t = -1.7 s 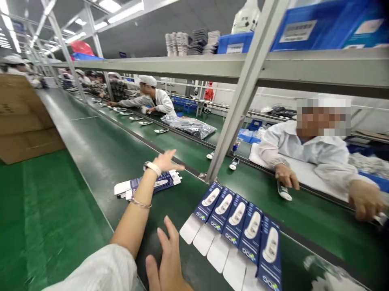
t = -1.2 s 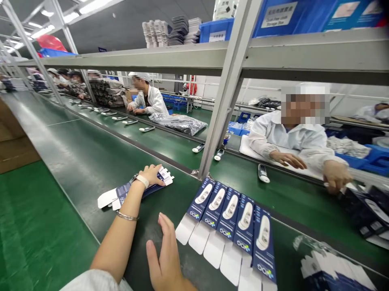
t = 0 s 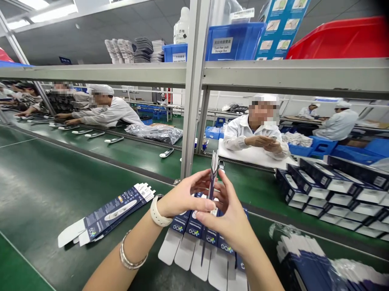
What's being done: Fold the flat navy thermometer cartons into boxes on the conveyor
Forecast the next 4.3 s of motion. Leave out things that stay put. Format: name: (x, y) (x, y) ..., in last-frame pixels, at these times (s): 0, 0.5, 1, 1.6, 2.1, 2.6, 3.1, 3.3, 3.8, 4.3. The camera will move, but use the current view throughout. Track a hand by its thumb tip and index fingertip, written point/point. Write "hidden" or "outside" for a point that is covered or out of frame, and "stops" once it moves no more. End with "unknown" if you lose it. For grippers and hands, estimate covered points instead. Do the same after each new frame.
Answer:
navy thermometer carton: (210, 200) (215, 210) (222, 211) (249, 227) (250, 239) (238, 229) (252, 245) (251, 242) (243, 237) (236, 231)
left hand: (215, 208)/(213, 169) (214, 185)/(216, 189) (219, 190)/(218, 202) (251, 266)/(240, 191) (249, 257)/(248, 214) (238, 254)/(255, 244) (250, 254)/(252, 222) (248, 244)/(251, 219) (240, 231)/(246, 214) (237, 226)/(242, 209)
right hand: (197, 211)/(220, 172) (211, 194)/(215, 181) (224, 189)/(226, 183) (258, 233)/(265, 202) (289, 274)/(301, 203) (258, 239)/(317, 200) (313, 268)/(268, 186) (300, 255)/(267, 182) (286, 233)/(259, 177) (279, 217)/(257, 173)

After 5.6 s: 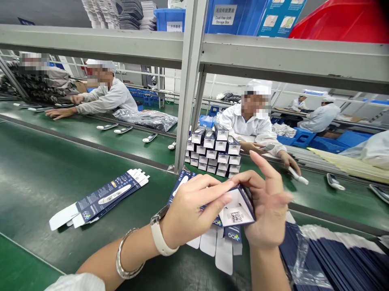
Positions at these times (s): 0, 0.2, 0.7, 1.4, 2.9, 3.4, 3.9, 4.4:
navy thermometer carton: (236, 206) (236, 206) (245, 203) (163, 192) stops
navy thermometer carton: (106, 196) (106, 196) (106, 196) (106, 196) (229, 183) (240, 182) (274, 203) (272, 230)
left hand: (227, 200)/(238, 181) (227, 200)/(239, 185) (259, 252)/(240, 172) (169, 174)/(169, 178) (246, 216)/(225, 163) (237, 197)/(219, 199) (257, 227)/(249, 173) (267, 233)/(264, 184)
right hand: (290, 189)/(253, 155) (285, 192)/(252, 155) (332, 191)/(268, 156) (300, 166)/(289, 155) (230, 174)/(231, 165) (248, 164)/(256, 158) (313, 202)/(296, 171) (322, 230)/(267, 176)

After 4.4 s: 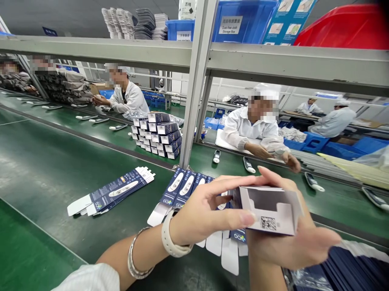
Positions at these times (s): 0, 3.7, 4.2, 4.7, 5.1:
navy thermometer carton: (258, 209) (243, 198) (239, 195) (230, 191) (227, 192)
right hand: (308, 218)/(263, 172) (258, 188)/(255, 162) (254, 182)/(248, 160) (250, 181)/(243, 162) (260, 175)/(238, 163)

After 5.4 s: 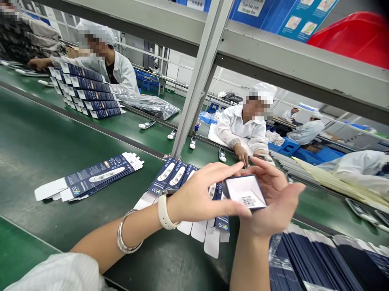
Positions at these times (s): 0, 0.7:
navy thermometer carton: (239, 192) (172, 165)
left hand: (249, 214)/(252, 166) (183, 146)/(181, 148)
right hand: (306, 185)/(258, 163) (335, 189)/(325, 170)

